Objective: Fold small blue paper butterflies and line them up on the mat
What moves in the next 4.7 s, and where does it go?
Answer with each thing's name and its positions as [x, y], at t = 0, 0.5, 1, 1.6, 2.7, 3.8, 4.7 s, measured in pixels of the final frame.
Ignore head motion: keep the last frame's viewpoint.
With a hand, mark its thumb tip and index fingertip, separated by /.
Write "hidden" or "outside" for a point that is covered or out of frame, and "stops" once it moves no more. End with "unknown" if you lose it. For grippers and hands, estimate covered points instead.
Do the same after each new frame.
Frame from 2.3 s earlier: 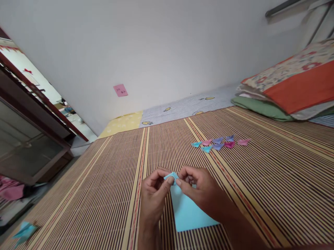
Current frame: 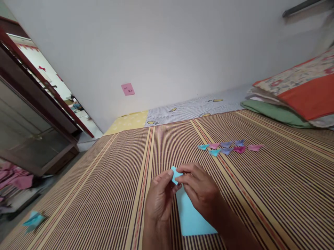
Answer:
small folded blue paper: [176, 175] [183, 177] [184, 181] [188, 184] [172, 179] [178, 177] [178, 180]
left hand: [173, 170]/[174, 173] [181, 171]/[188, 174] [183, 172]/[191, 180] [185, 174]/[196, 186] [173, 172]/[173, 178] [179, 174]/[181, 180] [180, 178]/[182, 185]
right hand: [186, 178]/[176, 183] [189, 172]/[184, 174] [186, 175]/[185, 177] [188, 176]/[190, 179] [181, 184]/[174, 185] [183, 179]/[182, 187] [184, 182]/[185, 188]

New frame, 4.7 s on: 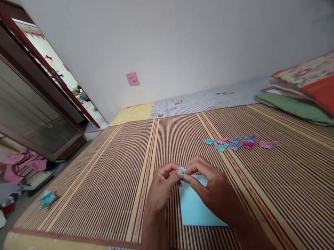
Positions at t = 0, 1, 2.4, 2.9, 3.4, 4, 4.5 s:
small folded blue paper: [182, 172] [184, 170] [187, 166] [188, 166] [188, 165] [189, 166] [191, 167]
left hand: [183, 170]/[185, 177] [187, 172]/[188, 173] [188, 165]/[189, 172] [189, 165]/[191, 171] [189, 168]/[190, 166] [190, 166]/[192, 169] [193, 170]/[194, 171]
right hand: [187, 174]/[189, 180] [190, 172]/[193, 178] [192, 167]/[193, 175] [192, 167]/[194, 173] [195, 168]/[192, 168] [196, 169]/[196, 172] [196, 169]/[197, 170]

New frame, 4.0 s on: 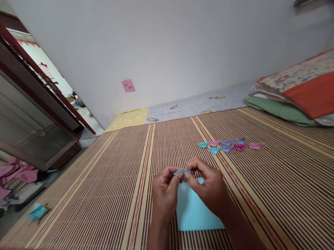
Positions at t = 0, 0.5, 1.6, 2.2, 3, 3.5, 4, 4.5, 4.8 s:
small folded blue paper: [182, 171] [183, 171] [181, 166] [182, 170] [186, 177] [188, 178] [185, 174] [187, 173] [188, 171]
left hand: [183, 171]/[185, 173] [185, 174]/[186, 175] [183, 168]/[187, 167] [183, 172]/[185, 172] [183, 171]/[184, 173] [185, 172]/[187, 176] [187, 174]/[188, 175] [187, 172]/[193, 173] [186, 172]/[192, 173]

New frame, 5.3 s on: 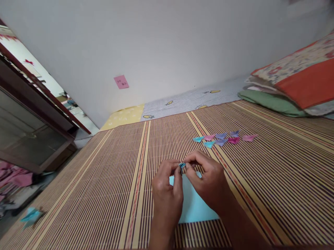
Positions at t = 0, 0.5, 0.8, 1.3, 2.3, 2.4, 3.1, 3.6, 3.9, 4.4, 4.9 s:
small folded blue paper: [183, 165] [180, 167] [180, 168] [178, 171] [180, 172] [180, 172] [180, 171] [178, 170] [180, 170] [183, 171] [185, 168]
right hand: [190, 164]/[185, 167] [189, 164]/[186, 168] [189, 166]/[186, 168] [187, 167]/[184, 166] [188, 170]/[185, 175] [188, 170]/[185, 174] [189, 168]/[187, 171] [190, 171]/[187, 175] [189, 170]/[190, 176] [193, 169]/[190, 173] [195, 167]/[194, 172]

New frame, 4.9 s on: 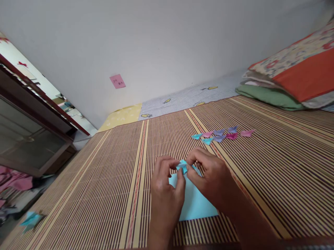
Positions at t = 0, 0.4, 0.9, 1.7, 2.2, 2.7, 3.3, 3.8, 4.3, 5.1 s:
small folded blue paper: [183, 167] [179, 168] [180, 167] [180, 170] [175, 168] [174, 169] stops
left hand: [177, 170]/[181, 166] [179, 172]/[182, 170] [178, 173]/[183, 170] [177, 171]/[182, 170] [176, 172]/[179, 171] [172, 173]/[173, 168] [167, 168]/[173, 168] [175, 169]/[177, 169] [175, 170]/[176, 167] [173, 170]/[176, 167]
right hand: [192, 165]/[191, 170] [190, 167]/[187, 172] [188, 168]/[187, 174] [186, 167]/[186, 174] [179, 170]/[178, 175] [181, 169]/[179, 176] [184, 169]/[182, 176] [184, 168]/[182, 175] [182, 169]/[181, 176] [180, 170]/[180, 178]

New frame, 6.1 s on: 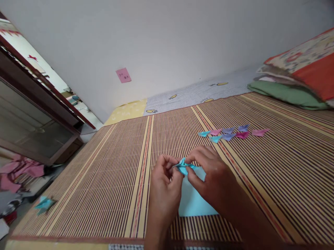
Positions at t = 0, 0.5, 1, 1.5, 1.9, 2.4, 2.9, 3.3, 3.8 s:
small folded blue paper: [183, 166] [185, 166] [184, 168] [187, 172] [188, 172] [188, 174] [183, 173] [181, 170] [181, 170]
left hand: [181, 165]/[179, 166] [183, 165]/[183, 166] [186, 169]/[186, 160] [187, 168]/[192, 166] [185, 165]/[187, 164] [188, 166]/[186, 162] [184, 164]/[182, 164] [180, 162]/[178, 162] [180, 163]/[178, 161]
right hand: [192, 165]/[189, 169] [191, 165]/[194, 177] [191, 166]/[186, 170] [195, 167]/[197, 177] [198, 166]/[193, 169] [196, 171]/[196, 174] [195, 171]/[189, 177] [193, 168]/[185, 174] [190, 173]/[187, 180]

